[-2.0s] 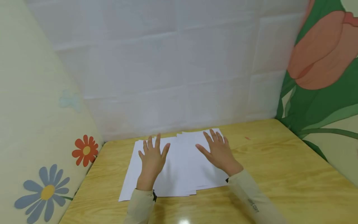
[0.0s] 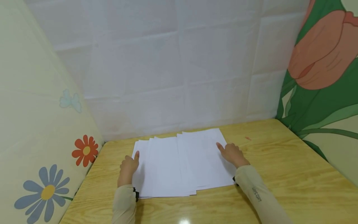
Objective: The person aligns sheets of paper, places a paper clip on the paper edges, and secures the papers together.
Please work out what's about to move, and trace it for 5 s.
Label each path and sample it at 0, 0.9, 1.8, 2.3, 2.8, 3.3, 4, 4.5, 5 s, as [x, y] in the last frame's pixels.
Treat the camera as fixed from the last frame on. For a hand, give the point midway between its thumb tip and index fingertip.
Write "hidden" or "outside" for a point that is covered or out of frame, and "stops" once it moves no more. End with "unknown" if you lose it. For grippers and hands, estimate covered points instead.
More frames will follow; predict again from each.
left hand: [131, 157] [131, 165] [132, 165] [132, 163] [137, 161] [141, 160] [146, 159] [149, 158] [152, 158]
right hand: [225, 149] [229, 148] [229, 149] [228, 147] [225, 147] [223, 147] [220, 147] [218, 148] [216, 148]

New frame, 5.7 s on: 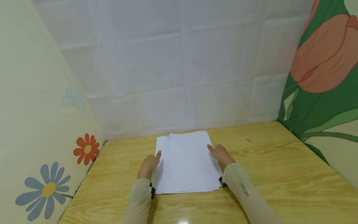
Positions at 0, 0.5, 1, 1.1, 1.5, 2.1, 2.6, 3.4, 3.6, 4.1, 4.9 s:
left hand: [157, 156] [158, 156] [159, 156] [160, 156] [162, 156] [165, 157] unknown
right hand: [214, 149] [212, 149] [212, 149] [212, 149] [212, 149] [210, 149] [208, 150] stops

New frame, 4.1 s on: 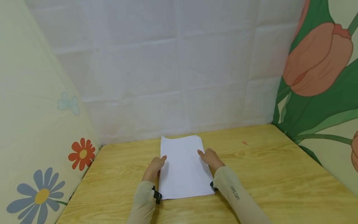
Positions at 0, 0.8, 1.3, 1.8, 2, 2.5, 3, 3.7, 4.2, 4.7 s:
stack of white paper sheets: [183, 167] [183, 165] [184, 165] [185, 160] [185, 158] [186, 156] [185, 137] stops
left hand: [162, 160] [165, 158] [166, 160] [166, 160] [166, 160] [167, 157] [164, 143] [170, 142] [169, 146] [169, 147]
right hand: [204, 153] [205, 154] [205, 157] [207, 160] [208, 159] [208, 156] [210, 133] [207, 134] [205, 137] [204, 137]

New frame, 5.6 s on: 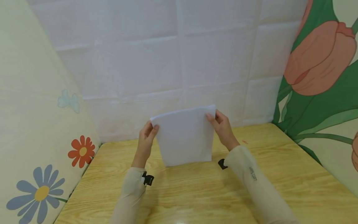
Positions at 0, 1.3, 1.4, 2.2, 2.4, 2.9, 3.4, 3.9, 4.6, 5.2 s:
stack of white paper sheets: [185, 138] [185, 137] [186, 136] [186, 135] [185, 136] [185, 136] [184, 136] [186, 140] [190, 155] [195, 164]
left hand: [160, 124] [167, 126] [169, 129] [174, 138] [174, 138] [174, 139] [172, 137] [173, 137] [176, 150] [179, 158]
right hand: [207, 114] [202, 122] [202, 124] [200, 131] [200, 132] [200, 134] [200, 133] [201, 133] [203, 148] [208, 156]

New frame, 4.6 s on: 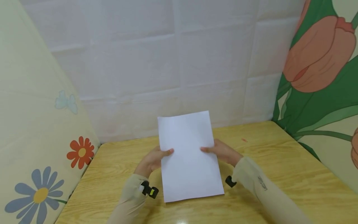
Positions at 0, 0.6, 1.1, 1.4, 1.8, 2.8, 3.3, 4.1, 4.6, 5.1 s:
stack of white paper sheets: [189, 155] [193, 163] [196, 167] stops
small pink paper clip: [244, 140] [244, 140] [244, 140] [244, 140] [244, 140] [244, 140] [243, 141] [243, 141] [236, 135] [230, 132]
left hand: [175, 149] [177, 157] [168, 151] [167, 147] stops
right hand: [202, 147] [206, 156] [209, 157] [209, 158] [215, 160] [249, 142] [248, 143] [248, 140] [240, 137] [234, 134]

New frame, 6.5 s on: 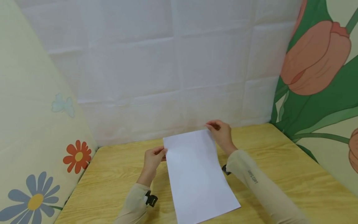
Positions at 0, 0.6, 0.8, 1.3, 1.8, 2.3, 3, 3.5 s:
small pink paper clip: [205, 125] [195, 128] [192, 129] [188, 129] [184, 131] [180, 132] [177, 134] [177, 136]
right hand: [208, 125] [198, 128] [195, 129] [191, 129] [187, 131] [183, 132] [181, 134] [180, 136]

